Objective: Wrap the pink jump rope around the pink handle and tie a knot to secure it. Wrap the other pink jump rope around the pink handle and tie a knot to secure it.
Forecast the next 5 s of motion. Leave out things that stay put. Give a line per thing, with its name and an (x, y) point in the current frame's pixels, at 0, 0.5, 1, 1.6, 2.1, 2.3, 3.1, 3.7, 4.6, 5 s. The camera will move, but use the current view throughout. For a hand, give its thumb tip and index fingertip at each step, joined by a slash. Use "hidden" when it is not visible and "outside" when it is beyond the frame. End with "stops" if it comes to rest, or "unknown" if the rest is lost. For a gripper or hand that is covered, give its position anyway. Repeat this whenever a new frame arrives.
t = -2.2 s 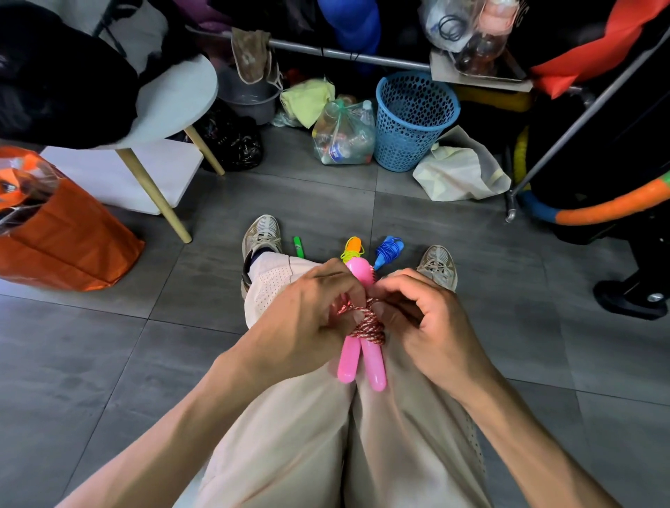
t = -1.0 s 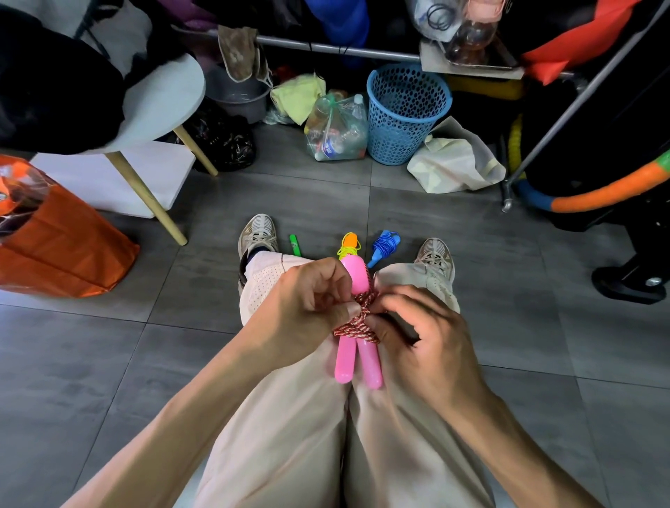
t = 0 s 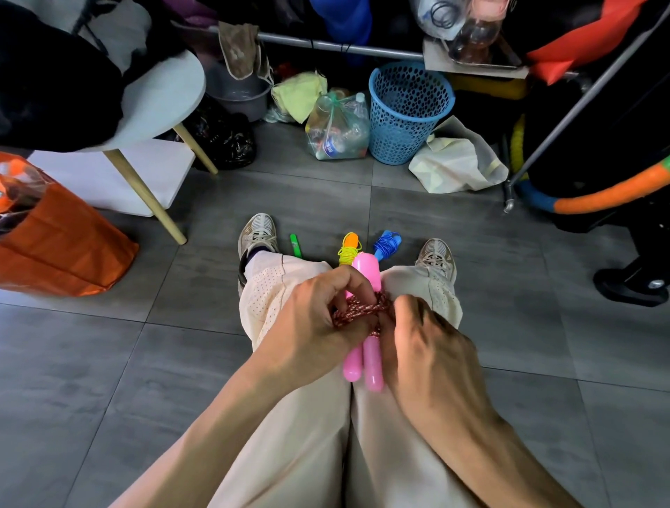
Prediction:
pink jump rope with red-white braided cord: (363, 314) (389, 275) (382, 252) (414, 171) (380, 176) (398, 106) stops
pink jump rope with plain pink cord: hidden hidden (353, 315) (353, 315) (353, 315) (353, 315) (360, 315) (359, 236) (361, 191) (359, 200)
left hand: (368, 320)/(369, 306) (377, 284)/(372, 277) (381, 267)/(371, 242) (368, 247)/(365, 225) (324, 258)/(328, 252) (336, 261)/(339, 262) (348, 262)/(355, 265) (359, 235)/(362, 202) (401, 150)/(404, 173) (402, 167)/(394, 178)
right hand: (386, 329)/(398, 331) (405, 291)/(394, 311) (403, 260)/(401, 284) (396, 233)/(382, 252) (388, 236)/(395, 240) (374, 265)/(382, 265) (372, 328)/(375, 330) (376, 232)/(378, 237) (440, 100)/(419, 124) (414, 126)/(389, 144)

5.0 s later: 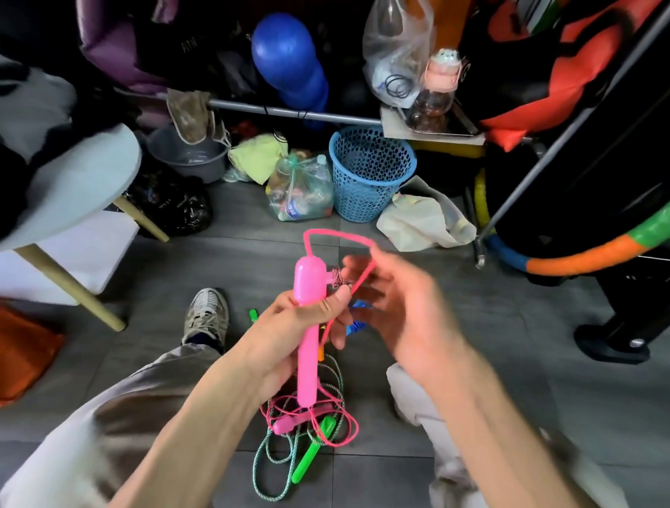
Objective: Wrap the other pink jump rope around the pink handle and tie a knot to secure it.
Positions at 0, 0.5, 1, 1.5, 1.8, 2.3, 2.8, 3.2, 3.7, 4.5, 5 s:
pink jump rope with plain pink cord: (310, 327) (303, 323) (294, 320) (295, 317) (291, 320) (293, 329) (290, 319) (286, 323) (298, 322) stops
left hand: (358, 299)/(349, 316) (346, 299)/(348, 319) (337, 289)/(344, 310) (334, 282)/(343, 294) (334, 291)/(341, 310) (340, 305)/(341, 323) (335, 293)/(339, 309) (332, 293)/(335, 312) (345, 299)/(349, 315) (343, 297)/(344, 316) (341, 299)/(342, 323)
right hand: (370, 246)/(342, 263) (440, 221)/(416, 225) (389, 236)/(367, 245) (333, 271)/(311, 284) (418, 226)/(391, 237) (390, 234)/(363, 242) (342, 260)/(320, 265) (376, 245)/(347, 263) (425, 228)/(398, 233) (376, 260)/(343, 276) (431, 243)/(389, 252)

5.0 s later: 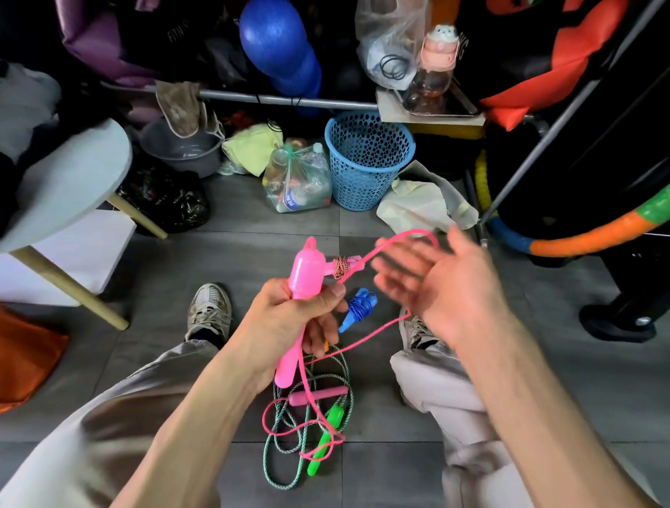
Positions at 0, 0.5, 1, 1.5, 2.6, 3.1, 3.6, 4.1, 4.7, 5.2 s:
pink jump rope with plain pink cord: (298, 317) (300, 318) (301, 322) (303, 320) (305, 322) (304, 322) (300, 325) (327, 348) (314, 338) (337, 286)
left hand: (342, 291)/(344, 315) (343, 290)/(344, 313) (345, 297)/(348, 317) (348, 297)/(349, 318) (349, 299)/(352, 316) (347, 297)/(349, 316) (345, 294)/(350, 310) (368, 332)/(375, 326) (359, 329)/(348, 283) (354, 313)/(348, 303)
right hand: (433, 229)/(389, 240) (433, 226)/(413, 227) (449, 215)/(427, 215) (410, 224)/(396, 227) (425, 214)/(412, 216) (381, 237)/(374, 234) (356, 250)/(340, 253) (460, 206)/(448, 205) (320, 265)/(316, 295) (344, 239)/(339, 255)

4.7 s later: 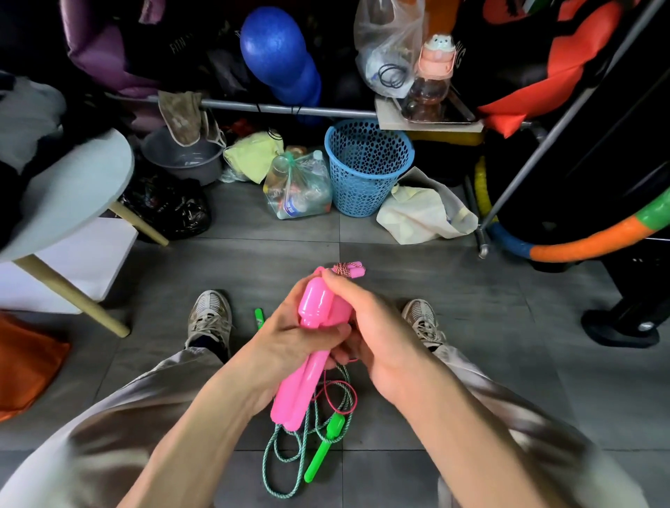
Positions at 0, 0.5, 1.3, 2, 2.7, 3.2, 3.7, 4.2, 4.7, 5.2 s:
pink jump rope with plain pink cord: (311, 346) (334, 294) (342, 298) (336, 297) (285, 262) (322, 339) (343, 342) (352, 337) (316, 285) (313, 286)
left hand: (356, 337)/(345, 291) (350, 321)/(345, 311) (352, 325)/(378, 343) (348, 325)/(371, 341) (308, 285)/(310, 303) (310, 346)/(309, 335) (329, 357)/(322, 345) (346, 359)/(347, 323) (313, 316)/(326, 263) (318, 328)/(332, 296)
right hand: (317, 273)/(313, 303) (340, 248)/(336, 263) (355, 256)/(334, 241) (359, 249)/(337, 242) (341, 276)/(333, 280) (329, 327)/(334, 316) (366, 315)/(363, 308) (347, 307)/(348, 296) (360, 229)/(354, 249) (363, 234)/(364, 239)

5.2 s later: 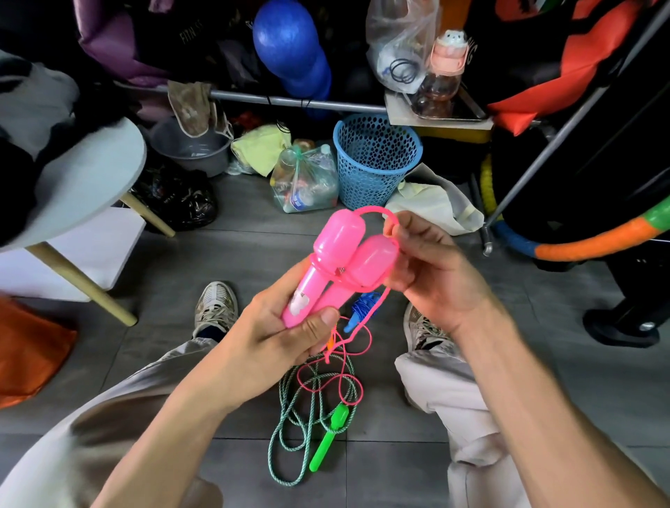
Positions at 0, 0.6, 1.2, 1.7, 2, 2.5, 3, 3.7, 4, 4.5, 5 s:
pink jump rope with plain pink cord: (337, 274) (318, 275) (353, 334) (376, 336) (369, 313) (312, 248) (358, 274) (353, 278) (348, 271) (321, 262) (359, 331)
left hand: (341, 315)/(356, 285) (318, 294)/(333, 266) (349, 340)/(366, 296) (367, 363)/(376, 325) (360, 341)/(357, 328) (306, 280)/(298, 282) (369, 319)/(354, 308) (365, 310)/(369, 337) (356, 297)/(349, 324) (321, 287)/(308, 303) (344, 341)/(339, 329)
right hand: (387, 225)/(386, 230) (346, 298)/(348, 310) (359, 320)/(363, 309) (354, 298)/(357, 301) (366, 294)/(357, 309) (330, 275)/(312, 275) (343, 263)/(340, 278) (339, 271)/(334, 279) (349, 279)/(350, 290) (360, 316)/(365, 332) (361, 320)/(363, 322)

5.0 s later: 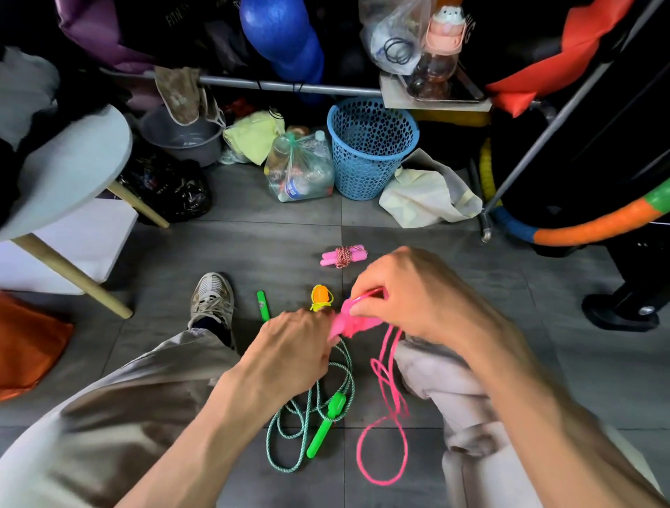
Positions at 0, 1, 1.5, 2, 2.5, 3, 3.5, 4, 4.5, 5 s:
pink jump rope with plain pink cord: (349, 319) (378, 334) (387, 342) (298, 235) (300, 237) (349, 257) (341, 254) (323, 258) (352, 299) (379, 349)
left hand: (335, 330)/(330, 318) (377, 368)/(321, 365) (384, 382)/(338, 385) (310, 253)/(291, 296) (312, 255)/(292, 291) (332, 320)/(322, 300) (344, 289)/(338, 316) (318, 281)/(299, 301) (338, 316)/(322, 312) (357, 358)/(340, 353)
right hand: (350, 308)/(352, 310) (357, 263)/(374, 288) (359, 284)/(383, 316) (332, 276)/(316, 276) (323, 287)/(332, 306) (323, 256)/(331, 277) (327, 255)/(336, 289) (360, 281)/(376, 289) (353, 289)/(357, 285) (332, 315)/(340, 313)

